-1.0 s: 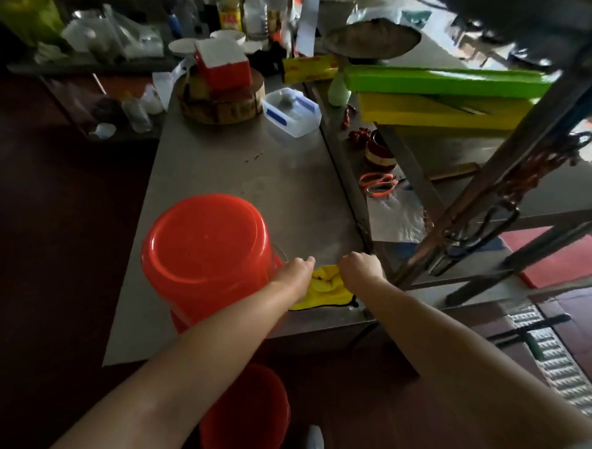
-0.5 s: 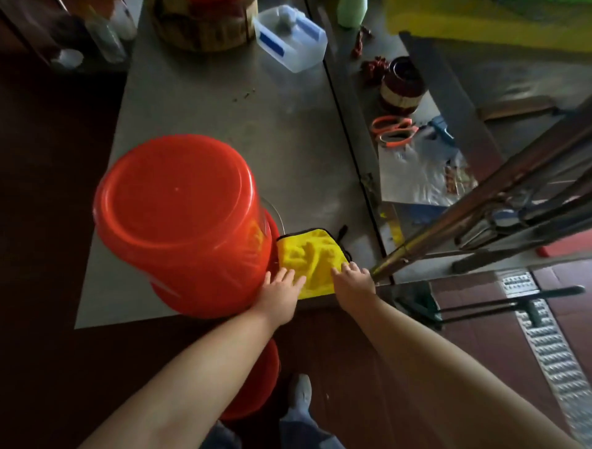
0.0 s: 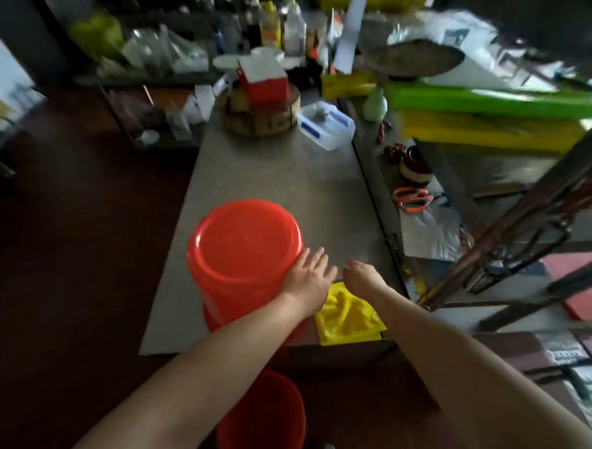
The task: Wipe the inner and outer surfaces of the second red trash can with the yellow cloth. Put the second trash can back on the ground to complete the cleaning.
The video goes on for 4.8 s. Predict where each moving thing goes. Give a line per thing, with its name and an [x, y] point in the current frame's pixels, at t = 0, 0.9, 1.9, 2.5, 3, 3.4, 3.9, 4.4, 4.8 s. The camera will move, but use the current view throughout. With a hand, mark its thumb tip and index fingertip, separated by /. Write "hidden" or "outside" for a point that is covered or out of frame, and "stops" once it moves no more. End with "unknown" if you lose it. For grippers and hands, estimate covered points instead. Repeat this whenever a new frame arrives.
red plastic bucket with wire handle: [250, 267] [196, 289] [186, 288] [184, 320] [182, 340] [208, 364] [215, 387] [241, 446] outside
left hand: [323, 280]/[330, 262] [186, 249]/[183, 226] [121, 234]/[128, 238] [154, 274]/[150, 252] [171, 278]/[157, 231] [191, 302]/[177, 296] [193, 401]/[192, 374] outside outside
right hand: [350, 273]/[347, 272] [214, 246]/[239, 235] [214, 231]/[239, 242] [176, 272]/[210, 246] [157, 294]/[200, 239] [210, 267]/[226, 258] [258, 308]/[276, 274] [295, 326]/[306, 341] outside

